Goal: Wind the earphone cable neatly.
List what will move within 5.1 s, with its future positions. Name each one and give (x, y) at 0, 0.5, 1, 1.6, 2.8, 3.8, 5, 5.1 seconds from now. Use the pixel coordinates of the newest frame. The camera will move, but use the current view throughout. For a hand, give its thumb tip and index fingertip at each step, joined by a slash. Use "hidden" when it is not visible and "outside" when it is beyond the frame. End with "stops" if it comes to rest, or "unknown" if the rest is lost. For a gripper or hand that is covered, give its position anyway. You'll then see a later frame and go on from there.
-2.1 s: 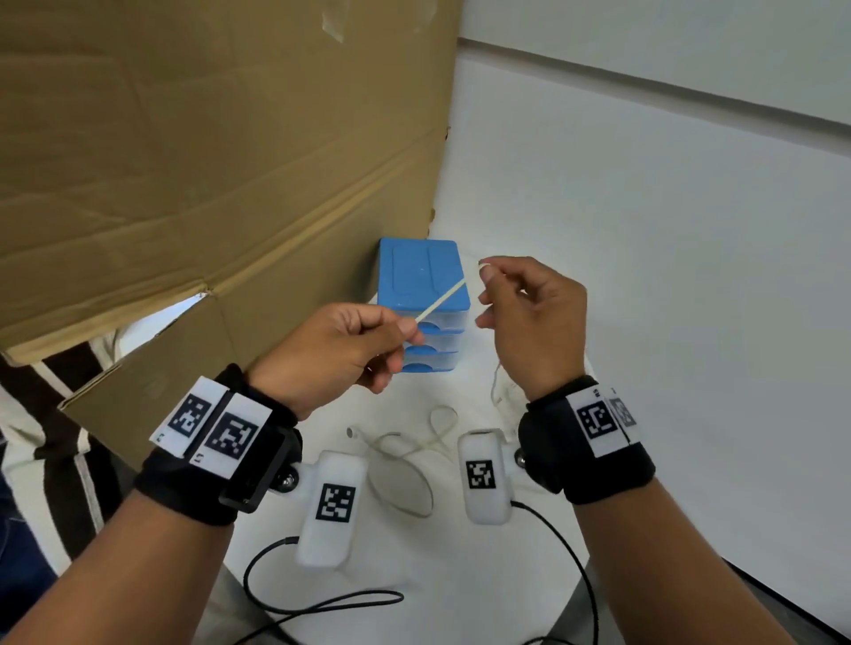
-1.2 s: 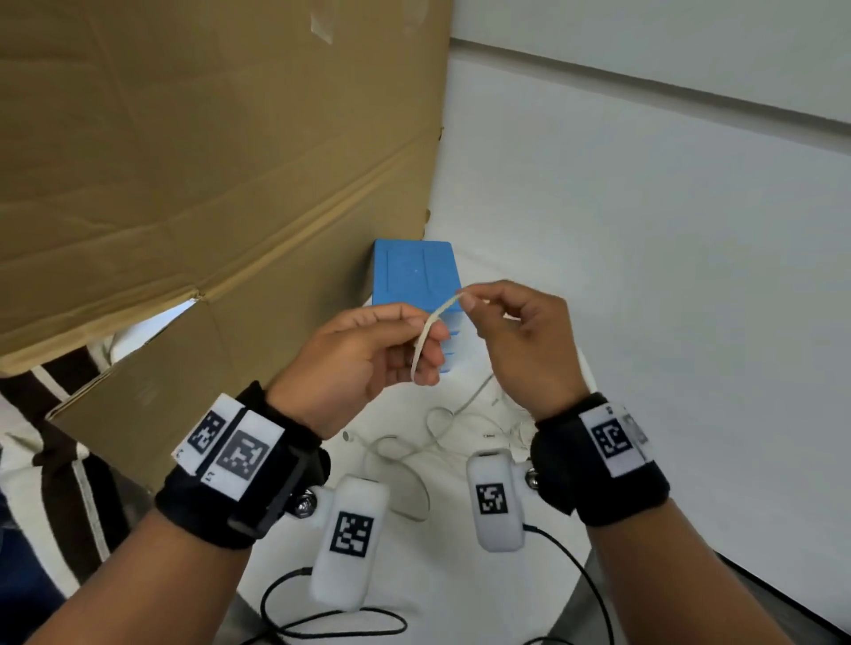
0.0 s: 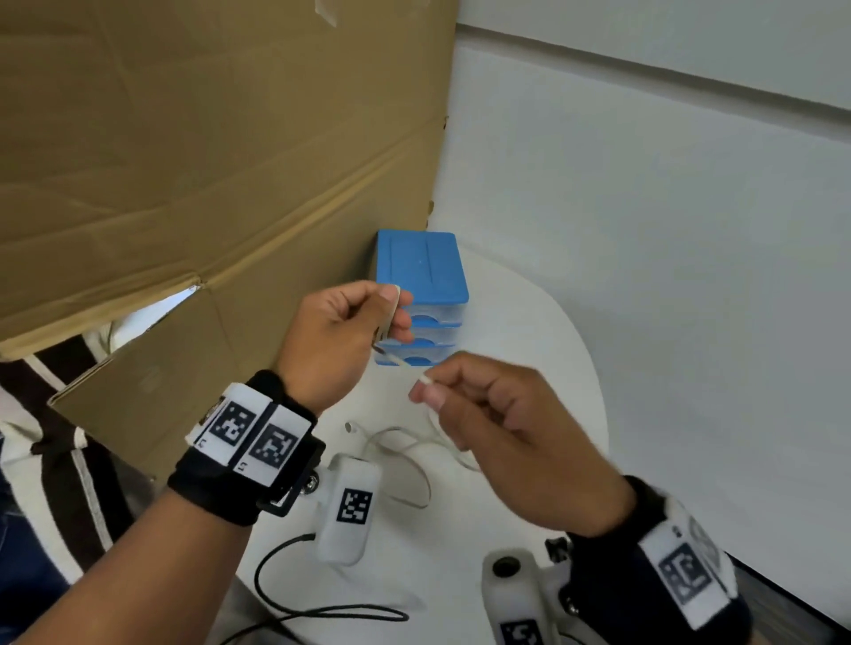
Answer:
white earphone cable: (388, 326) (379, 325) (380, 325) (412, 323) (433, 348) (381, 302) (447, 370) (454, 363)
left hand: (387, 290)/(409, 303) (365, 276)/(388, 285) (370, 283)/(392, 296) (391, 292)/(436, 306) (414, 323)/(447, 343) (350, 265)/(392, 273) (455, 321)/(463, 379) (467, 327)/(471, 377)
right hand: (430, 388)/(417, 406) (426, 464)/(412, 475) (437, 452)/(432, 467) (416, 425)/(402, 447) (445, 390)/(447, 411) (423, 449)/(405, 459) (467, 368)/(466, 388) (479, 343)/(483, 349)

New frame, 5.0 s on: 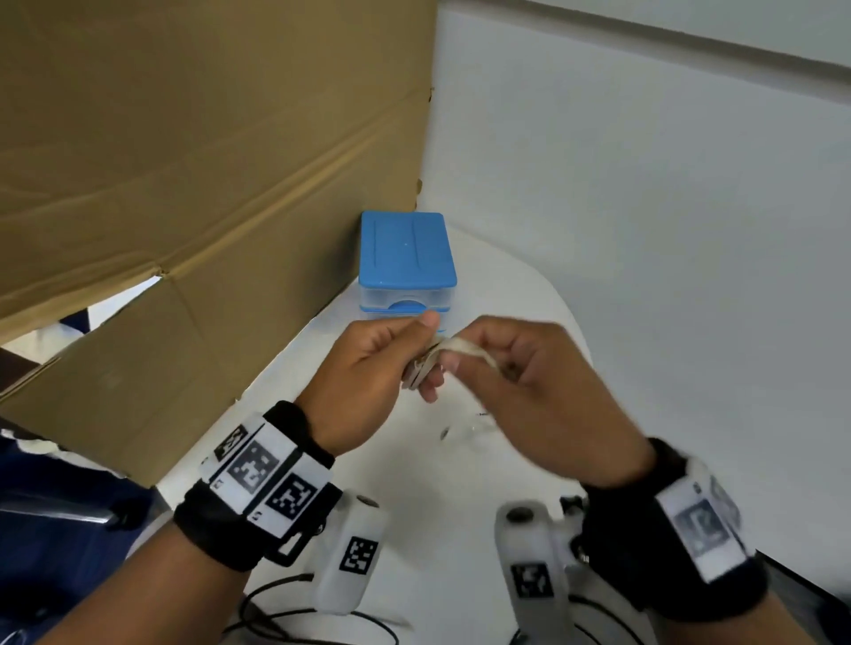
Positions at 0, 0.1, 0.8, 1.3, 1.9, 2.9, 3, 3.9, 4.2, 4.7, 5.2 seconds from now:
white earphone cable: (427, 360) (435, 353) (423, 350) (388, 368) (370, 358) (380, 401) (390, 401) (453, 356) (453, 346) (413, 394) (426, 395)
left hand: (435, 308)/(446, 369) (447, 315)/(453, 368) (412, 306)/(436, 362) (371, 301)/(398, 350) (340, 304)/(366, 344) (372, 369)/(383, 373) (376, 375)/(393, 377) (430, 383)/(435, 407) (454, 428)/(495, 454) (371, 363)/(409, 362) (409, 343)/(445, 369)
right hand: (447, 358)/(447, 380) (461, 331)/(466, 337) (416, 399)/(408, 402) (389, 382)/(395, 358) (372, 374)/(366, 373) (383, 391)/(391, 403) (399, 389)/(404, 402) (463, 341)/(460, 354) (464, 331)/(461, 340) (419, 381)/(414, 386) (437, 379)/(427, 392)

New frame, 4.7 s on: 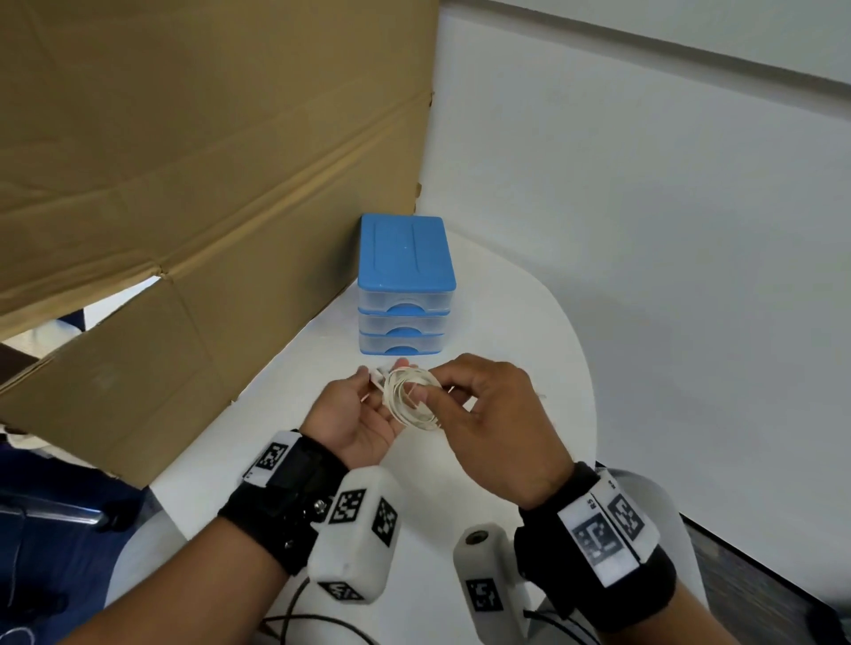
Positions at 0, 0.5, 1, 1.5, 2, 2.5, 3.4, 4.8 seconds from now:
white earphone cable: (411, 398) (424, 399) (430, 405) (424, 399) (423, 404) (437, 405) stops
left hand: (369, 366)/(406, 365) (408, 346)/(443, 373) (425, 406)/(450, 390) (428, 391)/(444, 375) (418, 396)/(426, 379) (433, 389)/(442, 380) (422, 389)/(433, 382) (425, 405)/(433, 392)
right hand: (418, 385)/(412, 390) (435, 383)/(425, 396) (439, 392)/(437, 412) (437, 384)/(430, 400) (435, 393)/(428, 409) (450, 390)/(442, 405) (429, 397)/(427, 401) (442, 399)/(435, 399)

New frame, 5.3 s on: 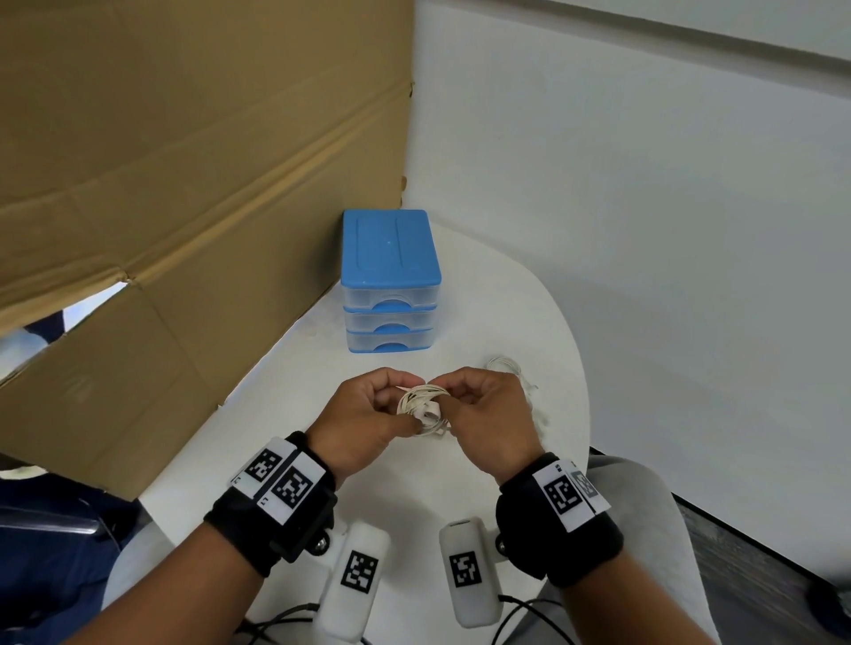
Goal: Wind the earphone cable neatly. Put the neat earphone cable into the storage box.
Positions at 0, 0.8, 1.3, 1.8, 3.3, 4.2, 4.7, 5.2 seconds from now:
white earphone cable: (424, 408) (426, 397) (424, 387) (425, 398) (418, 377) (446, 358) (458, 359) (373, 315)
clear plastic drawer: (391, 297) (391, 297) (391, 297) (391, 297) (391, 297) (391, 297) (391, 306) (372, 333)
left hand: (423, 431)/(424, 393) (418, 400)/(429, 382) (419, 379)/(432, 372) (428, 415)/(426, 373) (407, 369)/(406, 337) (402, 324)/(411, 334) (397, 289)/(408, 316) (399, 351)/(409, 368)
right hand: (434, 401)/(425, 394) (434, 387)/(429, 380) (430, 373)/(427, 369) (424, 397)/(408, 369) (418, 400)/(411, 387) (464, 355)/(476, 358) (475, 354)/(488, 357) (390, 307)/(388, 305)

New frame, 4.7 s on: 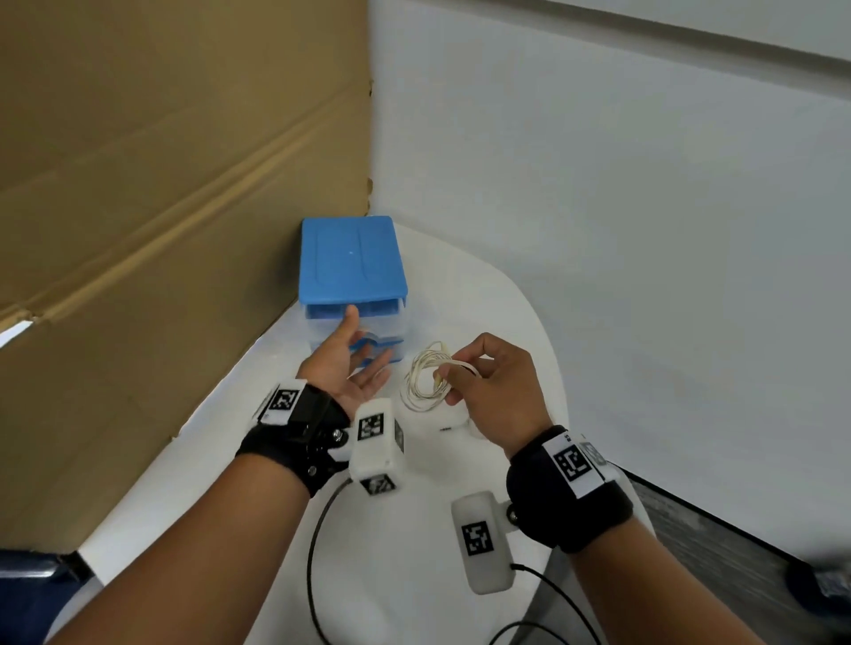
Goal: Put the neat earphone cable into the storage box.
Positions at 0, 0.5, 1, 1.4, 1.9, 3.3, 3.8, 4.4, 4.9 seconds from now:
white earphone cable: (428, 378) (335, 335) (335, 337) (338, 329) hidden hidden hidden hidden hidden
white coiled earphones: (494, 420) (494, 420) (494, 420) (494, 420) (494, 420) (339, 350) (345, 360) hidden hidden
clear plastic drawer: (355, 323) (336, 352) (336, 352) (336, 352) (357, 309) stops
clear plastic drawer: (361, 333) (361, 333) (361, 333) (361, 333) (361, 333) (337, 376) (352, 333) stops
left hand: (361, 304)/(375, 332) (364, 371)/(377, 388) (362, 370)/(375, 385) (360, 365)/(371, 373) (360, 302)/(379, 331) (365, 389)/(378, 405) (365, 387)/(378, 405) (386, 382)/(362, 349) (359, 364)/(363, 368)
right hand: (446, 370)/(460, 373) (353, 324)/(350, 322) (341, 325)/(342, 309) (371, 303)/(369, 316) (495, 414)/(505, 400) (350, 340)/(354, 342) (375, 341)/(367, 346) (503, 348)/(504, 354) (481, 379)/(478, 380)

